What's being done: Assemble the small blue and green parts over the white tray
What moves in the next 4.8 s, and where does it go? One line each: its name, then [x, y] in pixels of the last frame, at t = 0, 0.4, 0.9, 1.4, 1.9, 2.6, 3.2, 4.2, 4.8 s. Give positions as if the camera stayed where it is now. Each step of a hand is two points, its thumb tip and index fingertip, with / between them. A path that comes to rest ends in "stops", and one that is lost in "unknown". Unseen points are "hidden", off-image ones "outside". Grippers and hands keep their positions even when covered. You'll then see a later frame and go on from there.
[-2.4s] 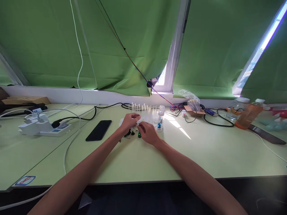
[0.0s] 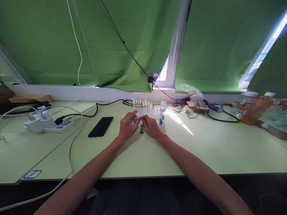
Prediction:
green bead part with thin stem: [142, 130] [144, 123] [146, 116] [139, 119] [137, 120] [137, 121] stops
left hand: [140, 117]/[139, 112] [138, 118]/[139, 113] [139, 121]/[141, 116] [137, 121]/[140, 115] [138, 121]/[140, 116] [139, 122]/[141, 116] stops
right hand: [143, 120]/[142, 122] [150, 114]/[148, 115] [156, 111]/[154, 112] [150, 112]/[151, 116] [148, 112]/[150, 118] [146, 116]/[149, 120] stops

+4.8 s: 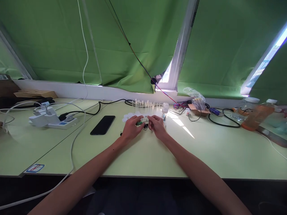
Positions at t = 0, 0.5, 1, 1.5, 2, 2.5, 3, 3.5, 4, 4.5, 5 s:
right hand: [148, 116]/[151, 121] [153, 111]/[151, 117] [149, 114]/[147, 119] [147, 116]/[147, 120] [146, 117]/[147, 120] [146, 118]/[147, 120] [145, 119]/[146, 121] [145, 119]/[146, 121] [145, 120]/[147, 121] [145, 121]/[147, 122] [148, 118]/[146, 118]

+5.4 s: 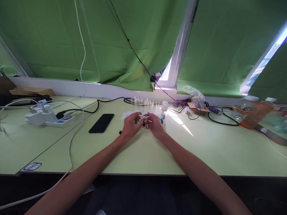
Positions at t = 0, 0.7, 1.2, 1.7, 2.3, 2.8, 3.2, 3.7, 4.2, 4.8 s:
left hand: [144, 119]/[142, 115] [144, 117]/[140, 115] [145, 118]/[141, 115] [137, 111]/[138, 113] [125, 109]/[126, 109] [124, 120]/[126, 117] [124, 122]/[125, 119] [124, 121]/[124, 120] [131, 111]/[129, 112] [128, 106]/[128, 109]
right hand: [148, 113]/[146, 116] [147, 117]/[146, 118] [146, 124]/[143, 123] [144, 121]/[142, 119] [137, 125]/[141, 111] [138, 128]/[139, 114] [138, 130]/[139, 117] [139, 131]/[138, 118] stops

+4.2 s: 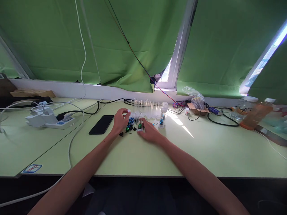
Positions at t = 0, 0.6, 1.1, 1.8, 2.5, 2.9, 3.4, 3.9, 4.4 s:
left hand: [131, 112]/[129, 113] [128, 108]/[128, 110] [131, 109]/[129, 112] [135, 112]/[136, 110] [136, 113]/[136, 110] [136, 113]/[137, 110] [135, 113]/[136, 111] [136, 113]/[137, 111] [135, 114]/[134, 115]
right hand: [139, 132]/[139, 120] [138, 131]/[138, 121] [138, 132]/[137, 124] [138, 131]/[138, 125] [138, 131]/[139, 127] [138, 131]/[139, 127] [138, 131]/[139, 127] [139, 131]/[140, 127] [138, 127]/[140, 125]

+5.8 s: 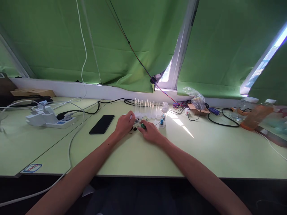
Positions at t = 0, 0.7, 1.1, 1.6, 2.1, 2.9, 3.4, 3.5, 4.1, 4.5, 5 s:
clear plastic tube with white base: [139, 122] [139, 122] [139, 122] [139, 123] [139, 122] [139, 121] [140, 121] [140, 121] [141, 118] [135, 114] [143, 108]
green bead part with thin stem: [143, 125] [143, 126] [143, 126] [143, 126] [143, 125] [143, 124] [143, 124] [143, 124] [144, 122] [138, 117] [145, 110]
small white plastic cap: [132, 117] hidden hidden hidden [134, 116] [133, 113] [134, 114] [134, 114] [136, 110] [128, 104] [142, 104]
left hand: [133, 115]/[134, 119] [132, 114]/[133, 119] [132, 114]/[133, 118] [133, 114]/[133, 118] [138, 116]/[135, 113] [141, 116]/[135, 110] [140, 116]/[137, 112] [140, 116]/[137, 112] [142, 118]/[136, 108] [135, 110]/[127, 102] [144, 105]/[138, 96]
right hand: [139, 128]/[139, 124] [139, 128]/[139, 124] [139, 128]/[139, 124] [139, 128]/[139, 124] [139, 127]/[140, 123] [138, 126]/[139, 123] [139, 126]/[139, 124] [139, 126]/[139, 124] [139, 123]/[140, 122] [139, 125]/[140, 125] [137, 130]/[138, 135]

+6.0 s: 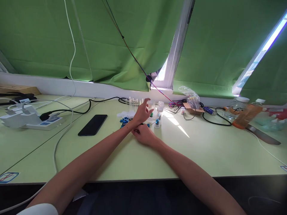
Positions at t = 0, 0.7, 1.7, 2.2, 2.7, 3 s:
clear plastic tube with white base: hidden [133, 107] [134, 118] [131, 122] [125, 131] [124, 134]
green bead part with thin stem: hidden [141, 121] [139, 125] [137, 128] [132, 136] [131, 138]
left hand: [153, 110]/[151, 100] [139, 107]/[136, 109] [133, 111]/[131, 117] [128, 112]/[127, 115] [135, 124]/[136, 123] [135, 122]/[138, 122]
right hand: [134, 131]/[136, 136] [137, 124]/[139, 118] [139, 128]/[139, 126] [127, 129]/[133, 130] [122, 142]/[128, 139] [120, 147]/[127, 141]

